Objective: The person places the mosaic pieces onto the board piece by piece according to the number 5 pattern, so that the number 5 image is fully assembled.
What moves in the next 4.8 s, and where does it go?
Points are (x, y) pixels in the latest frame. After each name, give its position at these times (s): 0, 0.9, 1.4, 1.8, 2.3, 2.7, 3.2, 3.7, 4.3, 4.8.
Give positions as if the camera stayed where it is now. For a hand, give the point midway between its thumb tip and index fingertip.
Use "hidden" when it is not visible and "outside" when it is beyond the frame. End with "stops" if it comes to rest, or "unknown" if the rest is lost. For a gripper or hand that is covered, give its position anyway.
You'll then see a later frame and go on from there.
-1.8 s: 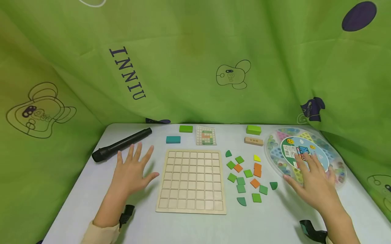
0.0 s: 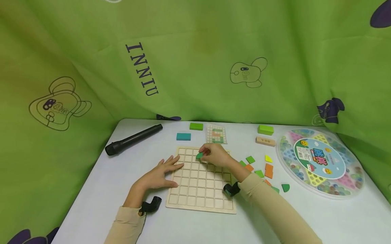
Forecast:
orange square tile: hidden hidden hidden (269, 173) (269, 173) (269, 173) (234, 168) (198, 163) (195, 165) (195, 165)
right hand: (200, 157) (197, 159) (243, 160) (270, 174) (271, 176) (269, 175) (233, 169) (198, 165) (195, 168) (227, 162)

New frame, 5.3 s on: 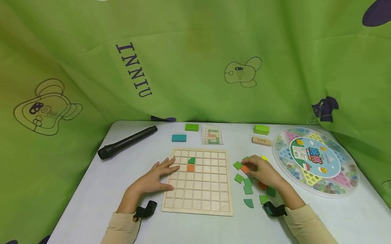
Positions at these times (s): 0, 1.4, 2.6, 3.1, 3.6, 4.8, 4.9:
orange square tile: (245, 169) (191, 173) stops
orange square tile: (262, 186) (262, 186) hidden (262, 185) (260, 184) (197, 175) (198, 176)
right hand: (245, 168) (192, 175) (232, 177) (261, 186) (260, 186) (196, 178) (196, 179)

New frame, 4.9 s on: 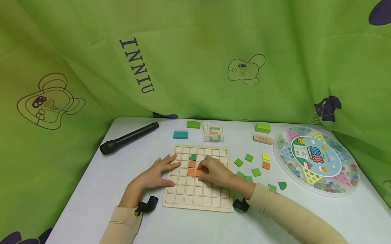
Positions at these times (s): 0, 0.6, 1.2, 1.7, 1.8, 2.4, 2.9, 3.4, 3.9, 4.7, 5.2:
orange square tile: (266, 165) (266, 165) (266, 165) (254, 166) (249, 166) (213, 173) (207, 173) stops
light green square tile: (238, 162) (238, 162) (238, 162) (238, 162) (238, 162) (238, 162) (238, 162) (238, 162) (239, 162) (220, 155) (201, 156)
right hand: (197, 176) (245, 162) (267, 166) (255, 167) (249, 168) (213, 174) (206, 175) (211, 172) (238, 162) (220, 156) (201, 157)

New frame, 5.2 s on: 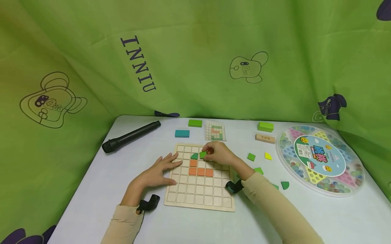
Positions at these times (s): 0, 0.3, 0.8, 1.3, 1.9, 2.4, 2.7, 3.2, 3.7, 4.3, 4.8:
light green square tile: (251, 157) (251, 157) (251, 157) (251, 156) (240, 154) (212, 156) stops
light green square tile: (241, 175) (241, 175) (241, 175) (241, 175) (241, 175) (241, 175) (241, 175) (241, 175) (242, 174) (241, 174) (232, 165)
right hand: (203, 156) (201, 158) (220, 153) (252, 155) (241, 155) (212, 156) (209, 157) (216, 157) (240, 173) (242, 176) (233, 167)

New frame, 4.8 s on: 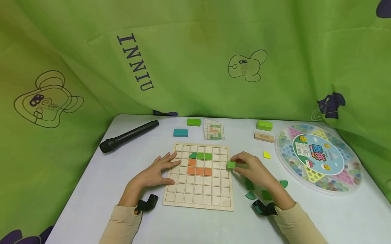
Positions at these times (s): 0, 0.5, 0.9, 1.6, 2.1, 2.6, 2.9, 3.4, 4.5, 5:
light green square tile: (231, 165) (217, 157) stops
yellow quarter-circle tile: (267, 155) (267, 155) (267, 155) (267, 155) (265, 156) (251, 160) (225, 171) (215, 172) stops
light green square tile: (258, 170) (258, 170) (258, 170) (258, 170) (258, 170) (258, 170) (258, 170) (258, 170) (258, 169) (234, 174)
right hand: (232, 166) (217, 157) (218, 157) (264, 152) (264, 156) (251, 159) (225, 169) (214, 172) (259, 170) (235, 176)

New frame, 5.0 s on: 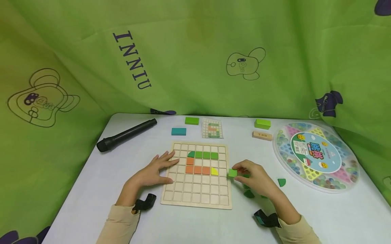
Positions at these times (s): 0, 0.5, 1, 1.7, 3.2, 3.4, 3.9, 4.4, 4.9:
light green square tile: (232, 173) (216, 179) stops
dark green square tile: (247, 176) (247, 176) (247, 176) (247, 176) (216, 188) stops
right hand: (234, 175) (217, 181) (215, 182) (248, 173) (216, 191) (215, 191) (225, 187) (269, 183) (281, 183)

